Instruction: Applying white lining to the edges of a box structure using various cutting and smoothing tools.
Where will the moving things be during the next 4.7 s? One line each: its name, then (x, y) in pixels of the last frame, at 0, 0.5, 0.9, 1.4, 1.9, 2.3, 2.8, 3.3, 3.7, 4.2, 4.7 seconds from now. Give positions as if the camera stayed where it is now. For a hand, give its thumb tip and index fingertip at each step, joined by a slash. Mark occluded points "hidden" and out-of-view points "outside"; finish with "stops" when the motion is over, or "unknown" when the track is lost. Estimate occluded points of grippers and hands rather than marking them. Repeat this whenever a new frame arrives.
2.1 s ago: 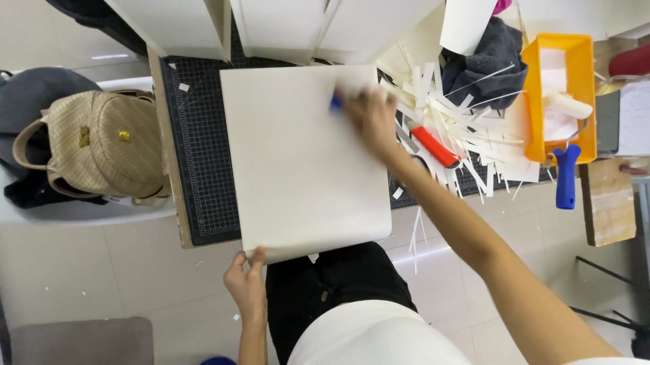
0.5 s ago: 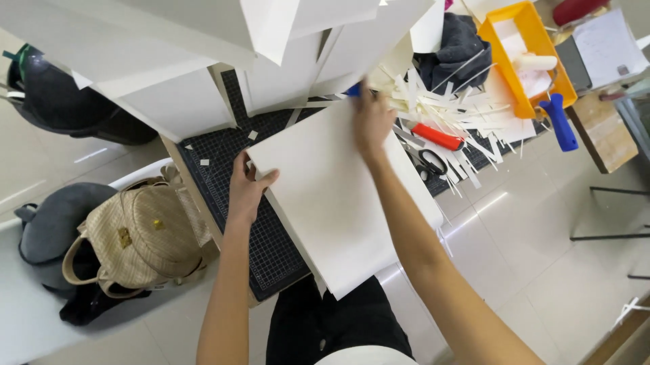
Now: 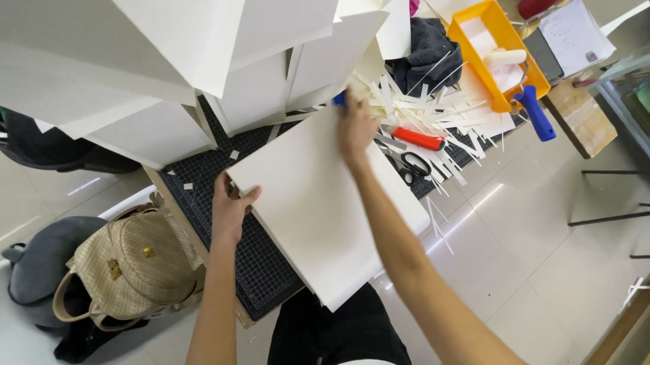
blue and black squeegee: (343, 98) (291, 192) (351, 238) (326, 285) (420, 210) (378, 163) (346, 117) (244, 177) (225, 174) (249, 209) (236, 189)
left hand: (265, 187)/(230, 170) (264, 187)/(232, 170) (276, 188)/(267, 163) (312, 176)/(276, 152) (313, 175)/(288, 149) (324, 149)/(306, 126) (336, 189)/(307, 172) (379, 261)/(377, 236) (360, 268)/(372, 239) (362, 271)/(373, 242) (370, 259)/(373, 240)
right hand: (344, 109)/(348, 88) (305, 205)/(293, 188) (358, 245)/(354, 234) (332, 295)/(321, 282) (423, 217)/(426, 203) (381, 161)/(372, 159) (350, 119)/(346, 107) (256, 172)/(242, 175) (245, 166)/(224, 170) (281, 205)/(248, 207) (246, 190)/(236, 187)

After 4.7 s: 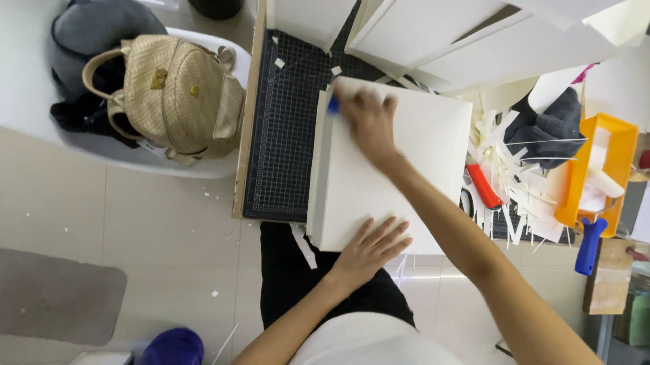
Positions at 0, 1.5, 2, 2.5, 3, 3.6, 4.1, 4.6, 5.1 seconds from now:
blue and black squeegee: (336, 103) (343, 121) (385, 75) (412, 85) (467, 95) (452, 105) (452, 119) (445, 104) (416, 120)
left hand: (392, 251)/(410, 239) (394, 259)/(414, 243) (365, 222)/(364, 161) (361, 229)/(362, 163) (360, 228)/(364, 160) (402, 238)/(418, 194) (401, 237)/(424, 189) stops
right hand: (344, 112)/(338, 102) (360, 124)/(337, 118) (384, 89)/(385, 59) (411, 98)/(410, 79) (466, 109)/(470, 85) (469, 129)/(460, 101) (472, 138)/(461, 113) (463, 121)/(453, 100) (436, 137)/(424, 115)

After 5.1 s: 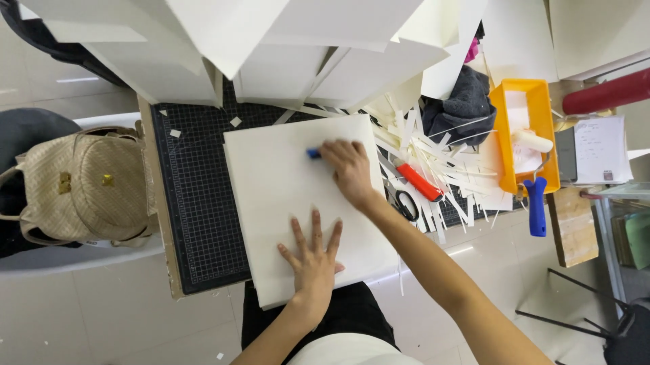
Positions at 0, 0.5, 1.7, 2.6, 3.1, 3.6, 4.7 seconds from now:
blue and black squeegee: (316, 153) (289, 136) (247, 151) (243, 130) (248, 169) (261, 202) (309, 156)
left hand: (343, 268)/(342, 219) (343, 268)/(341, 222) (341, 267)/(329, 233) (341, 289)/(332, 252) (338, 288)/(334, 253) (340, 287)/(335, 256) (340, 289)/(338, 248)
right hand: (342, 163)/(320, 147) (318, 145)/(293, 134) (281, 159)/(249, 149) (249, 133)/(239, 114) (256, 177)/(248, 161) (268, 209)/(259, 198) (315, 161)/(311, 145)

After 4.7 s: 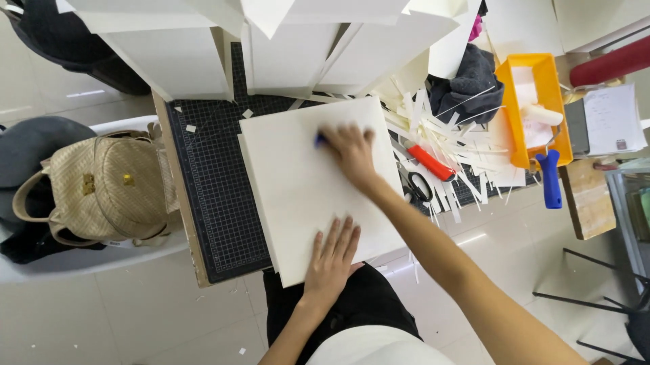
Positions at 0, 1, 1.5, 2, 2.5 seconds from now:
blue and black squeegee: (322, 140) (353, 99) (375, 110) (379, 167) (365, 198)
left hand: (363, 267)/(358, 225) (367, 263)/(363, 227) (367, 264)/(364, 228) (344, 196)/(346, 167) (335, 139)/(346, 113)
right hand: (328, 144)/(323, 128) (355, 98)/(353, 93) (379, 112)/(377, 102) (384, 167)/(380, 160) (376, 192)/(363, 189)

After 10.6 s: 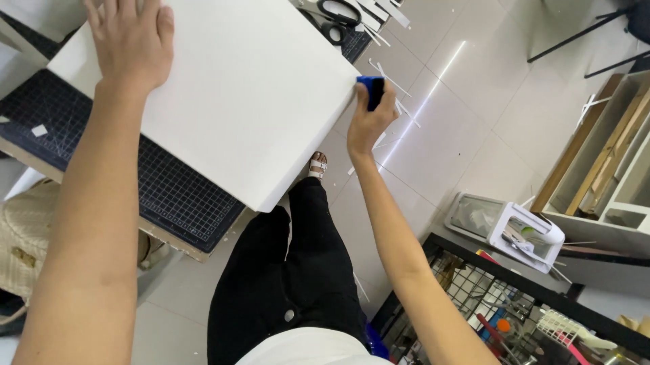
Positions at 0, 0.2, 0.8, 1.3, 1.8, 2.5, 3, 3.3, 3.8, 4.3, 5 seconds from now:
blue and black squeegee: (372, 90) (324, 141) (312, 130) (278, 164) (295, 136) (359, 62) outside outside (364, 84) outside outside
left hand: (165, 7)/outside (169, 5)/outside (172, 2)/outside (167, 6)/outside (166, 2)/outside (164, 2)/outside (168, 5)/outside outside outside outside (74, 119)/(77, 125)
right hand: (359, 91)/(371, 88) (327, 129)/(338, 124) (319, 125)/(327, 101) (293, 158)/(290, 139) (301, 145)/(306, 120) (354, 66)/(353, 45) outside outside (364, 80)/(348, 65) outside (300, 41)/(292, 32)

